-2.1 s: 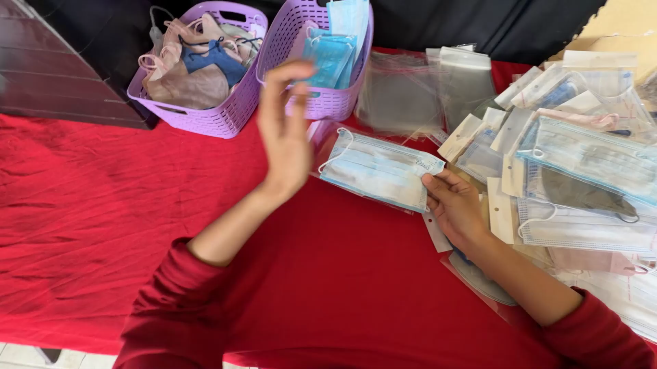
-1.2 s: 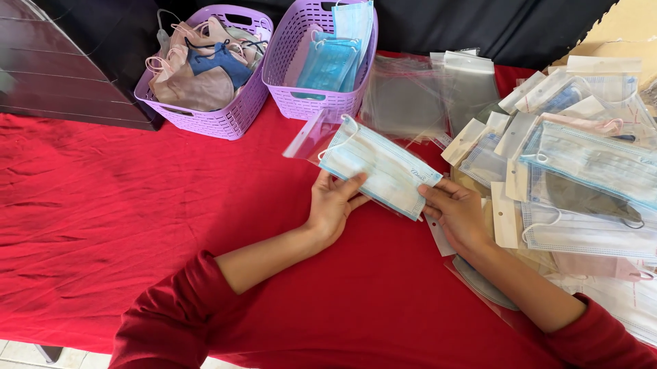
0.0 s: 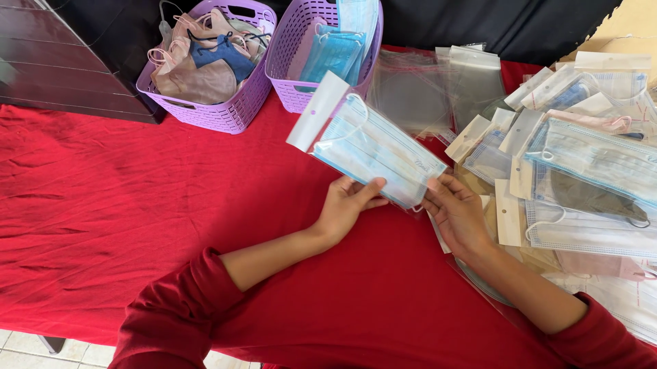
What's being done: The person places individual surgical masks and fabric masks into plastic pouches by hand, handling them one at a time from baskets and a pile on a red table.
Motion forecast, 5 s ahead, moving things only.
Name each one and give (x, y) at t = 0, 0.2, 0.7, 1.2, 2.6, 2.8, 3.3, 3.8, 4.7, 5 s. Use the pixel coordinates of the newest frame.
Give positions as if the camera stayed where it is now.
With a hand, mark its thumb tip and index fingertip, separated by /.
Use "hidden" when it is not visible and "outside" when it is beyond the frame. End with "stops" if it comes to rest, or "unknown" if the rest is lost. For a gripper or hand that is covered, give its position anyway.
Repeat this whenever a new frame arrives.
light blue surgical mask: (378, 154) (371, 149) (381, 154) (371, 147) (615, 164) stops
clear plastic pouch with white header: (368, 144) (360, 141) (369, 145) (361, 139) (602, 160) stops
light blue surgical mask: (334, 52) (334, 52) (334, 52) (334, 52) (334, 52) (334, 52) (341, 55) (331, 19) (376, 217) (374, 218)
left hand: (383, 179)/(385, 171) (378, 172)/(381, 168) (386, 181)/(390, 177) (370, 169)/(380, 174) (385, 223)/(389, 195) (378, 196)/(377, 183) (346, 65)/(333, 57) (316, 22)/(317, 32) (396, 144)/(401, 141) (394, 129)/(395, 128)
right hand: (430, 181)/(429, 176) (423, 185)/(422, 175) (450, 184)/(424, 160) (438, 180)/(424, 170) (513, 168)/(504, 129) (394, 216)/(390, 185) (396, 221)/(388, 192) (396, 222)/(387, 194) (409, 208)/(402, 185) (408, 209)/(403, 183)

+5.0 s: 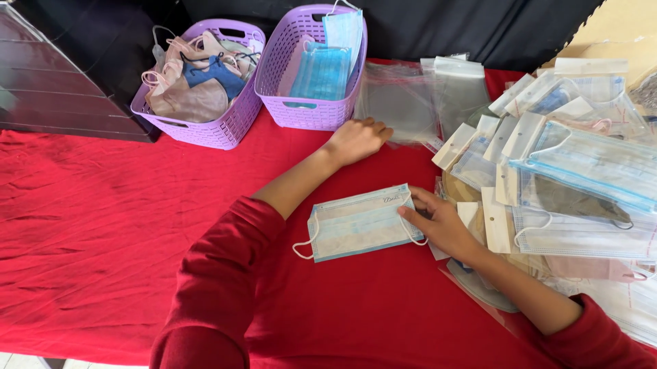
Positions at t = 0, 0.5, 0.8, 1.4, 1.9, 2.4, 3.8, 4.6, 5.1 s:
light blue surgical mask: (363, 222) (368, 223) (368, 222) (363, 224) (376, 215) (435, 158) (370, 169) (404, 167) (412, 164)
clear plastic pouch with white header: (460, 93) (460, 93) (456, 91) (437, 82) (311, 225) (306, 246) stops
left hand: (383, 136)/(384, 135) (440, 135)/(453, 132) (438, 129)/(449, 121) (452, 31)/(446, 37) (369, 199)/(357, 199) (366, 169)/(355, 154) (337, 134)/(346, 137) (341, 131)/(344, 128) (348, 237)/(344, 215)
right hand: (397, 213)/(392, 188) (396, 212)/(389, 190) (397, 212)/(390, 191) (399, 210)/(391, 195) (418, 198)/(412, 190) (485, 154)/(481, 153) (435, 174)/(415, 168) (440, 171)/(439, 167) (441, 167)/(444, 158)

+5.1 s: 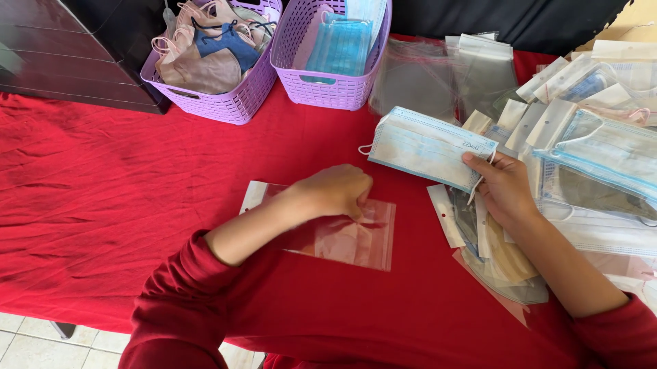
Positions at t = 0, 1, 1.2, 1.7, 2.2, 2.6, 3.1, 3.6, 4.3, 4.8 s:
light blue surgical mask: (431, 150) (442, 142) (468, 128) (459, 138) (462, 130) (474, 125) (420, 163) (419, 171) (408, 177) (408, 177)
clear plastic pouch with white header: (320, 228) (341, 207) (337, 192) (334, 200) (327, 185) (334, 171) (349, 166) (344, 179) (329, 170) (270, 144)
left hand: (361, 221)/(357, 199) (367, 180)/(377, 170) (366, 157)/(369, 155) (358, 161)/(372, 154) (360, 146)/(369, 135) (364, 143)/(373, 128) (399, 200)/(413, 172) (383, 162)/(393, 155) (361, 147)/(368, 137) (315, 127)/(320, 129)
right hand: (463, 154)/(465, 145) (476, 151)/(477, 143) (503, 141)/(506, 127) (507, 147)/(509, 139) (505, 140)/(515, 155) (509, 137)/(524, 149) (456, 166)/(455, 155) (448, 172)/(445, 163) (445, 176)/(440, 165) (445, 174)/(438, 168)

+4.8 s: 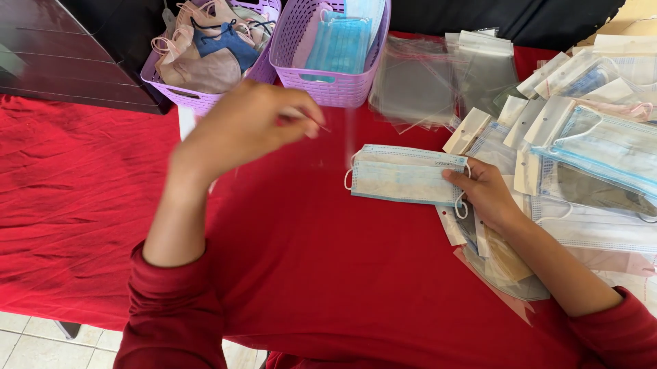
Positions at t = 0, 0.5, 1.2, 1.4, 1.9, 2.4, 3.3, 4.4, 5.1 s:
light blue surgical mask: (409, 175) (444, 145) (417, 159) (416, 162) (401, 191) (400, 179) (415, 153) (405, 163) (399, 179)
clear plastic pouch with white header: (269, 144) (318, 165) (318, 169) (318, 173) (332, 194) (341, 171) (369, 140) (371, 147) (380, 156)
left hand: (314, 126)/(319, 128) (352, 154)/(355, 140) (357, 147)/(362, 131) (358, 155)/(363, 139) (385, 181)/(390, 163) (393, 172)/(399, 149) (379, 151)/(384, 155) (376, 161)/(371, 148) (381, 174)/(376, 160)
right hand: (445, 172)/(438, 165) (488, 149)/(485, 138) (462, 166)/(457, 155) (461, 167)/(457, 154) (439, 183)/(433, 168) (438, 180)/(439, 168) (445, 165)/(443, 167) (441, 175)/(433, 180) (433, 185)/(429, 178)

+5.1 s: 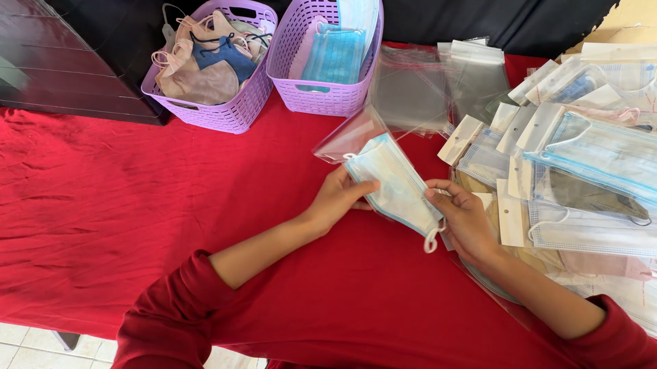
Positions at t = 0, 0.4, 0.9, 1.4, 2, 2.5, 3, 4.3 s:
light blue surgical mask: (394, 186) (394, 184) (394, 182) (393, 188) (391, 189) (386, 186) (385, 180) (377, 150)
clear plastic pouch with white header: (376, 164) (377, 167) (382, 169) (377, 168) (367, 161) (369, 167) (363, 154) (357, 136)
left hand: (376, 182)/(371, 168) (383, 187)/(377, 166) (395, 200)/(387, 173) (357, 143)/(345, 124) (381, 180)/(328, 111) (377, 184)/(331, 118) (372, 176)/(328, 115) (370, 164)/(317, 98)

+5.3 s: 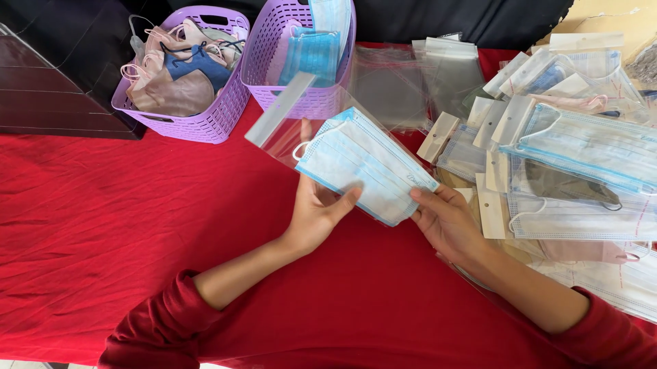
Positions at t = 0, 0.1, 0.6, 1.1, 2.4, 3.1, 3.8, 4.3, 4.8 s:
light blue surgical mask: (365, 166) (366, 167) (358, 160) (354, 160) (357, 163) (362, 160) (329, 126) (472, 125) (594, 116)
clear plastic pouch with white header: (343, 150) (345, 152) (346, 150) (339, 152) (346, 147) (353, 149) (316, 120) (453, 129) (577, 115)
left hand: (361, 186)/(341, 143) (361, 191)/(345, 153) (358, 183)/(346, 156) (361, 187)/(342, 151) (357, 180)/(342, 150) (346, 166)/(347, 154) (284, 124)/(294, 128) (328, 158)/(335, 139) (343, 174)/(356, 159)
right hand: (414, 192)/(406, 176) (410, 189)/(402, 173) (396, 173)/(390, 165) (391, 170)/(384, 166) (392, 172)/(384, 175) (392, 172)/(386, 171) (424, 160)/(418, 143) (545, 113)/(548, 88) (513, 119)/(525, 91)

